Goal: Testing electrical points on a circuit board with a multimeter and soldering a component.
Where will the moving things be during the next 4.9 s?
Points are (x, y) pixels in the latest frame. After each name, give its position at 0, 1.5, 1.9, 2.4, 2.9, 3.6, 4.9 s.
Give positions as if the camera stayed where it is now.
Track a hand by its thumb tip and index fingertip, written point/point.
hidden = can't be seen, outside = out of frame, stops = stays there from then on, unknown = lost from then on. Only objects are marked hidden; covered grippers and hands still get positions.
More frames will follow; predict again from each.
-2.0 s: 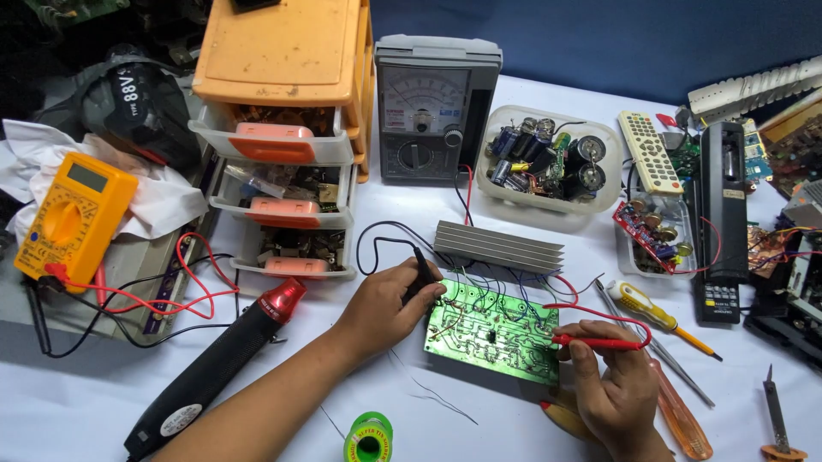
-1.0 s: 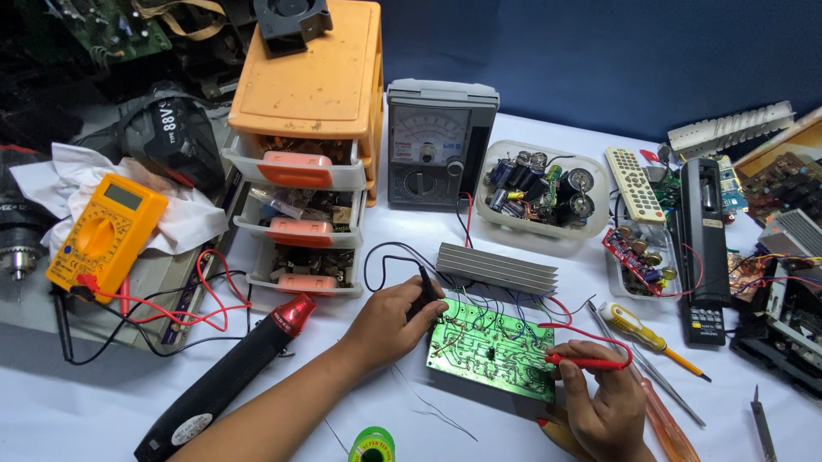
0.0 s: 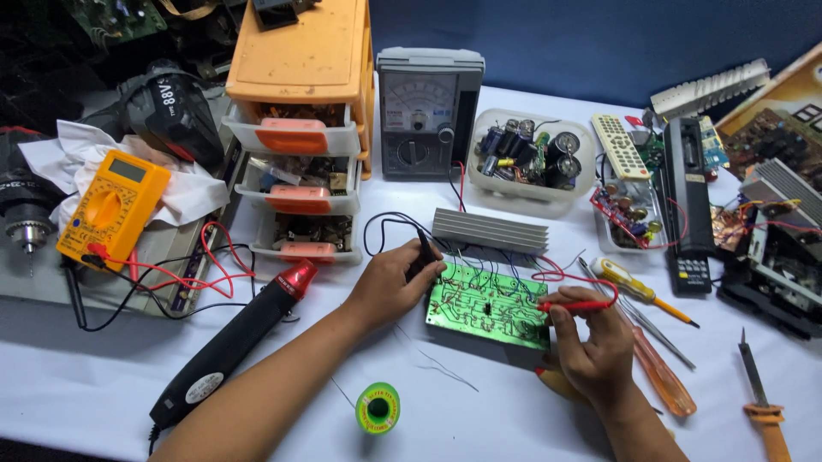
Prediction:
red multimeter probe: (574, 305) (552, 282) (544, 286) (544, 286) (543, 284) (542, 287) (552, 284)
right hand: (558, 309)/(563, 294) (540, 285)/(543, 279) (527, 289)/(529, 283) (529, 291)/(531, 285) (532, 288)/(534, 284) (526, 293)/(528, 287) (538, 287)/(538, 284)

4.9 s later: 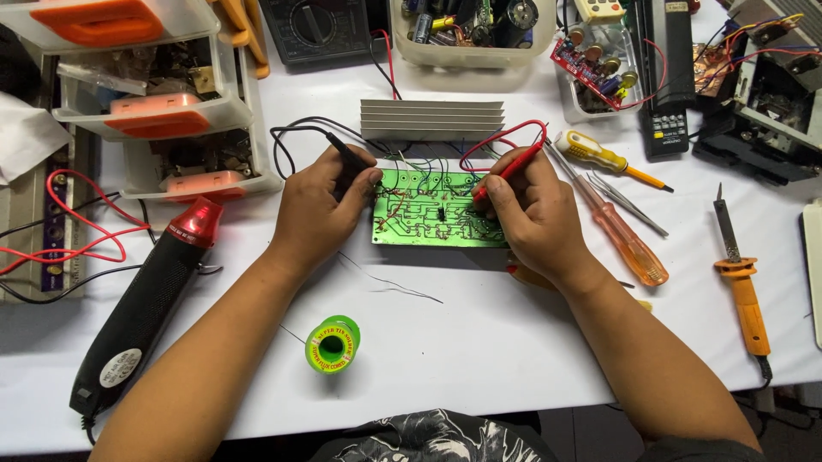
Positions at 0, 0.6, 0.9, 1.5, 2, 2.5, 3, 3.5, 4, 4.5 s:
right hand: (493, 178)/(493, 174) (489, 178)/(489, 174) (488, 178)/(490, 173) (491, 174)/(492, 171) (481, 187)/(480, 182) stops

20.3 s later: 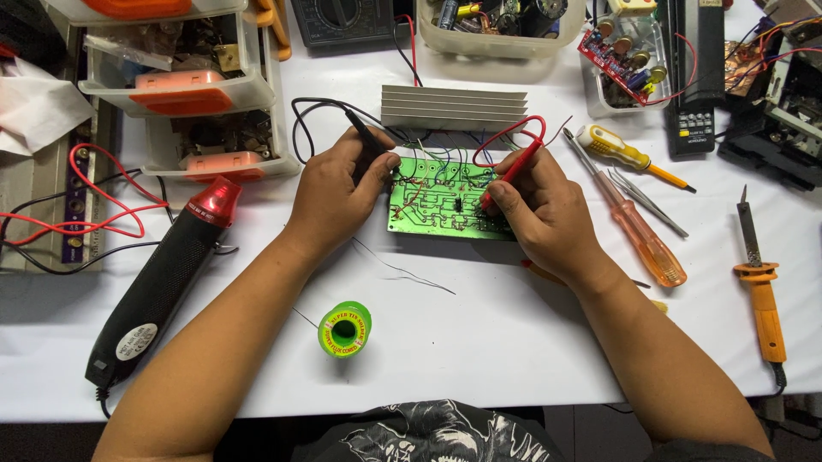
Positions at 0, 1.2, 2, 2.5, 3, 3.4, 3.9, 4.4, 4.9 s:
black multimeter probe: (370, 140) (370, 138) (381, 171) (413, 190) stops
left hand: (392, 152)/(390, 146) (393, 154)/(393, 145) (420, 189)/(417, 180) (440, 210)/(439, 203) (438, 205)/(439, 198) stops

